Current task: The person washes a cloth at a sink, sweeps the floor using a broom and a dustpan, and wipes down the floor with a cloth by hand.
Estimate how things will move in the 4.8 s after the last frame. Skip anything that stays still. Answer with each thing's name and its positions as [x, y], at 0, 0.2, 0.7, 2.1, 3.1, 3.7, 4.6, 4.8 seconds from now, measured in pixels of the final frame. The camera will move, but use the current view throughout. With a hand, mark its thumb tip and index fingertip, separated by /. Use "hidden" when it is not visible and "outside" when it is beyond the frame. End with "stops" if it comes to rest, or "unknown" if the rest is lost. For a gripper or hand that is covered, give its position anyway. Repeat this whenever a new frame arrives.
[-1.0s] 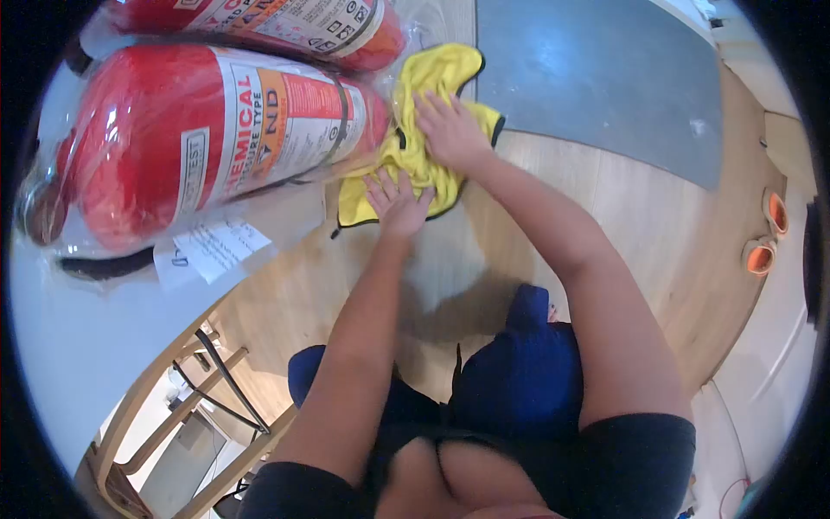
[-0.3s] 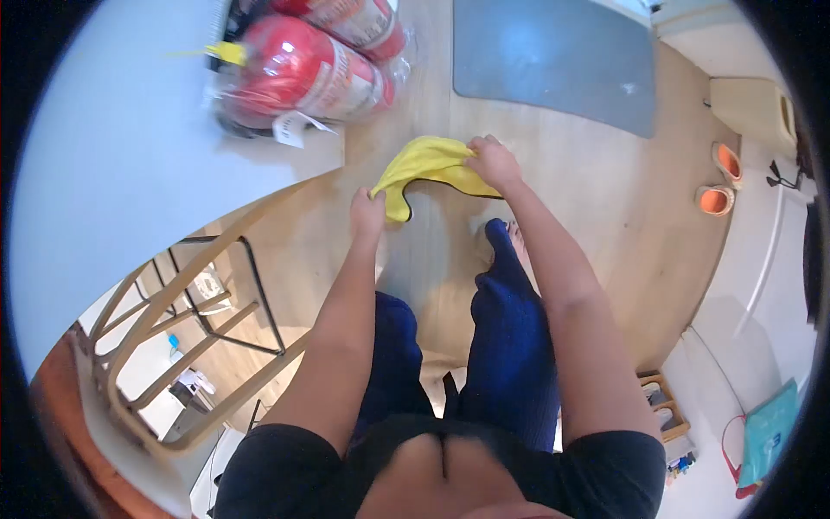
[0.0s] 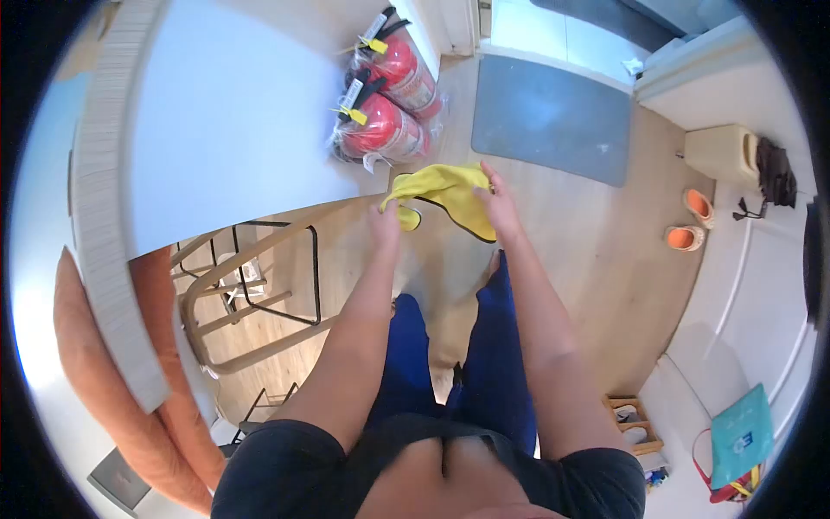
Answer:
yellow and gray cleaning cloth: [444, 191] [433, 196] [398, 168] [302, 112] [310, 155] [307, 188] [361, 379] [376, 368]
left hand: [395, 200]/[390, 208] [397, 191]/[395, 198] [384, 190]/[368, 181] [311, 271]/[312, 261] [372, 422]/[374, 419] [340, 393]/[341, 387] [380, 376]/[376, 375] [393, 360]/[390, 362]
right hand: [473, 188]/[481, 167] [445, 199]/[457, 163] [482, 198]/[471, 159] [305, 127]/[305, 115] [287, 154]/[279, 105] [278, 192]/[278, 182] [349, 386]/[345, 379] [377, 366]/[364, 359]

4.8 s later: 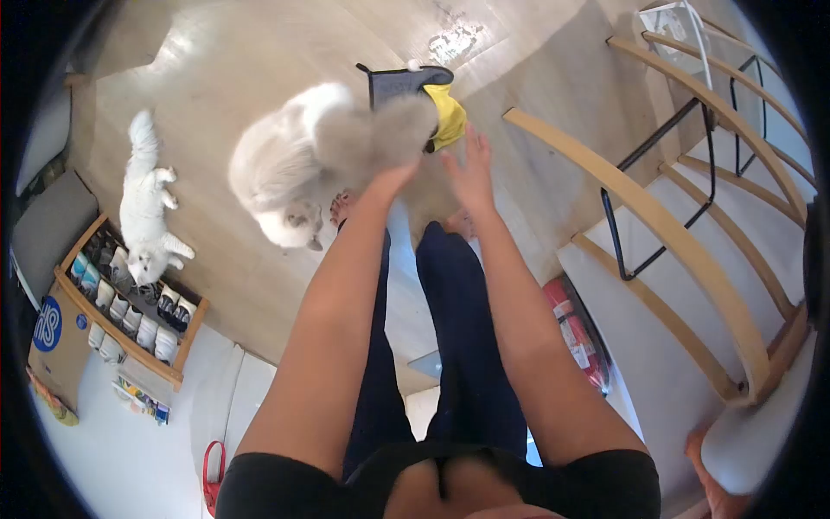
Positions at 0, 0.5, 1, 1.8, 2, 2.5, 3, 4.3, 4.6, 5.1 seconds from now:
yellow and gray cleaning cloth: [421, 101] [433, 66] [390, 89] [431, 169] [458, 170] [478, 319] [540, 400] [606, 406] stops
left hand: [411, 140]/[406, 118] [418, 84]/[413, 50] [352, 41]/[321, 23] [331, 126]/[317, 111] [342, 194]/[334, 181] [448, 438]/[441, 397] outside/[437, 500] outside unknown
right hand: [445, 154]/[472, 126] [421, 60]/[465, 44] [396, 91]/[382, 60] [432, 178]/[417, 163] [465, 175]/[470, 151] [498, 392]/[511, 342] [549, 439]/[549, 422] outside unknown

